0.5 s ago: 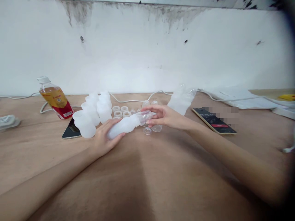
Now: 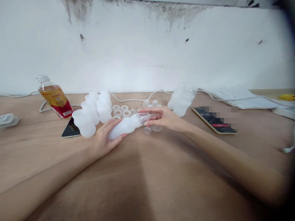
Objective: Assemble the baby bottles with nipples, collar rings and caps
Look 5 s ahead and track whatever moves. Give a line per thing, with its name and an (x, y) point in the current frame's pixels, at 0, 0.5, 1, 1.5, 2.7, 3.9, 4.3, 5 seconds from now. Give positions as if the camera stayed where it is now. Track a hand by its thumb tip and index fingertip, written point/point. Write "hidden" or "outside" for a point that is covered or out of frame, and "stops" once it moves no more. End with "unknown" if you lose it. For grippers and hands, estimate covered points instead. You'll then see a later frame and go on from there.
frosted baby bottle with nipple and collar: (124, 127) (125, 128) (126, 128) (193, 106) (189, 112) stops
clear dome cap: (144, 118) (145, 120) (149, 118) (205, 90) (201, 98) stops
left hand: (124, 134)/(123, 120) (124, 135)/(124, 121) (126, 138)/(125, 120) (124, 134)/(127, 120) (125, 136)/(127, 126) (131, 150)/(135, 134) (129, 149)/(134, 134) (121, 131)/(120, 120)
right hand: (146, 125)/(137, 111) (143, 128)/(135, 113) (148, 126)/(139, 112) (197, 92)/(204, 86) (193, 102)/(203, 99) (135, 154)/(130, 135) (135, 150)/(130, 134) (146, 130)/(145, 130)

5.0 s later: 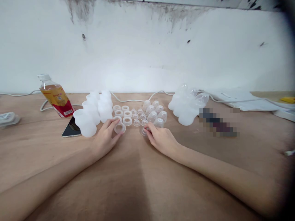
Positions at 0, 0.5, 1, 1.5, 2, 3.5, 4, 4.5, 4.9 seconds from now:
translucent collar ring: (119, 128) (121, 126) (125, 128) (129, 128) (129, 129) (132, 131) (132, 132) (133, 134) (133, 132)
clear silicone nipple: (144, 131) (141, 134) (139, 130) (138, 123) (132, 128) (132, 130) stops
left hand: (122, 131)/(121, 120) (125, 132)/(122, 121) (127, 134)/(126, 122) (131, 134)/(131, 122) (132, 136)/(131, 123) (129, 130)/(130, 127) (130, 132)/(129, 132) (130, 133)/(129, 133) (129, 132)/(128, 131)
right hand: (147, 131)/(146, 130) (141, 137)/(139, 134) (140, 134)/(137, 126) (140, 127)/(134, 115) (138, 132)/(134, 131) (135, 130)/(131, 125) (135, 132)/(132, 130) (136, 132)/(135, 132) (136, 132)/(133, 129)

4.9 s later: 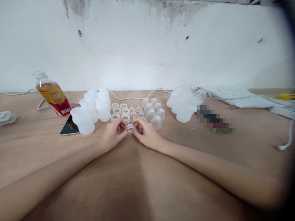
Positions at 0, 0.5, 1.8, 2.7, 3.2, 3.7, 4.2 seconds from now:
clear silicone nipple: (130, 128) (130, 128) (130, 129) (130, 128) (130, 128) (131, 122) (133, 121)
left hand: (127, 130)/(126, 128) (127, 130)/(127, 128) (126, 131)/(126, 129) (127, 128)/(127, 128) (127, 128)/(127, 127) (127, 133)/(127, 121) (87, 127)/(77, 120)
right hand: (134, 130)/(131, 126) (134, 130)/(133, 126) (132, 132)/(133, 127) (133, 128)/(133, 126) (132, 127)/(131, 125) (131, 123)/(131, 117) (133, 122)/(132, 114)

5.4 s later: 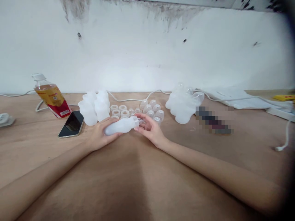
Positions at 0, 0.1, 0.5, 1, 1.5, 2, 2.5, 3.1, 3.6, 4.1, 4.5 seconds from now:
translucent collar ring: (136, 122) (136, 124) (136, 126) (136, 123) (136, 123) (136, 124) (137, 126) (139, 131) (140, 130) (129, 115) (126, 113)
clear silicone nipple: (141, 122) (142, 123) (141, 124) (141, 123) (142, 123) (142, 124) (142, 125) (145, 132) (145, 129) (134, 112) (131, 110)
frosted baby bottle body: (120, 126) (120, 127) (121, 129) (121, 127) (121, 127) (121, 128) (122, 129) (125, 132) (125, 131) (116, 123) (114, 121)
clear dome cap: (157, 121) (157, 121) (157, 121) (157, 121) (157, 121) (157, 121) (157, 121) (157, 121) (156, 124) (156, 127) (142, 110)
left hand: (121, 132)/(120, 121) (121, 133)/(121, 122) (121, 135)/(122, 122) (121, 133)/(121, 121) (121, 134)/(122, 121) (121, 135)/(123, 121) (122, 136)/(124, 121) (120, 138)/(127, 127) (120, 136)/(124, 124) (119, 128)/(116, 117) (116, 125)/(113, 116)
right hand: (135, 129)/(135, 116) (135, 132)/(135, 119) (134, 129)/(136, 123) (136, 127)/(135, 117) (137, 128)/(133, 116) (135, 131)/(131, 119) (134, 131)/(132, 125) (134, 122)/(139, 138) (139, 114)/(145, 129) (154, 126)/(158, 122) (146, 112)/(140, 105)

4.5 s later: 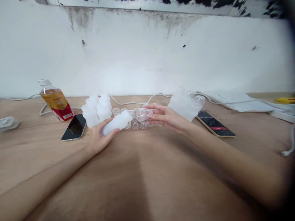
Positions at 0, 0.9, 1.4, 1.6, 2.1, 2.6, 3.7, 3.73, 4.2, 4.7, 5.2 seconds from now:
translucent collar ring: (128, 116) (132, 121) (134, 123) (135, 124) (134, 127) (144, 120) (195, 112) (196, 112) (208, 115) stops
clear silicone nipple: (133, 114) (137, 120) (140, 120) (140, 121) (140, 125) (151, 117) (199, 106) (199, 106) (212, 109) (213, 110) (215, 111)
frosted baby bottle body: (116, 124) (119, 128) (121, 129) (121, 130) (120, 133) (129, 130) (188, 123) (189, 123) (200, 125) stops
clear dome cap: (143, 114) (140, 120) (141, 120) (141, 121) (141, 125) (153, 117) (200, 105) (201, 105) (213, 108) (216, 111) (216, 111)
left hand: (118, 128)/(115, 119) (120, 132)/(118, 121) (121, 135)/(121, 122) (121, 136)/(121, 123) (121, 139)/(121, 125) (122, 140)/(123, 121) (121, 138)/(125, 128) (121, 138)/(126, 128) (121, 138)/(125, 129) (124, 141)/(127, 132) (126, 156)/(131, 134)
right hand: (147, 116)/(142, 109) (143, 122)/(139, 113) (143, 126)/(135, 114) (143, 127)/(135, 114) (141, 132)/(133, 118) (150, 126)/(143, 113) (191, 110)/(208, 111) (192, 110)/(209, 112) (202, 112)/(216, 114) (189, 106)/(201, 100) (139, 155)/(133, 137)

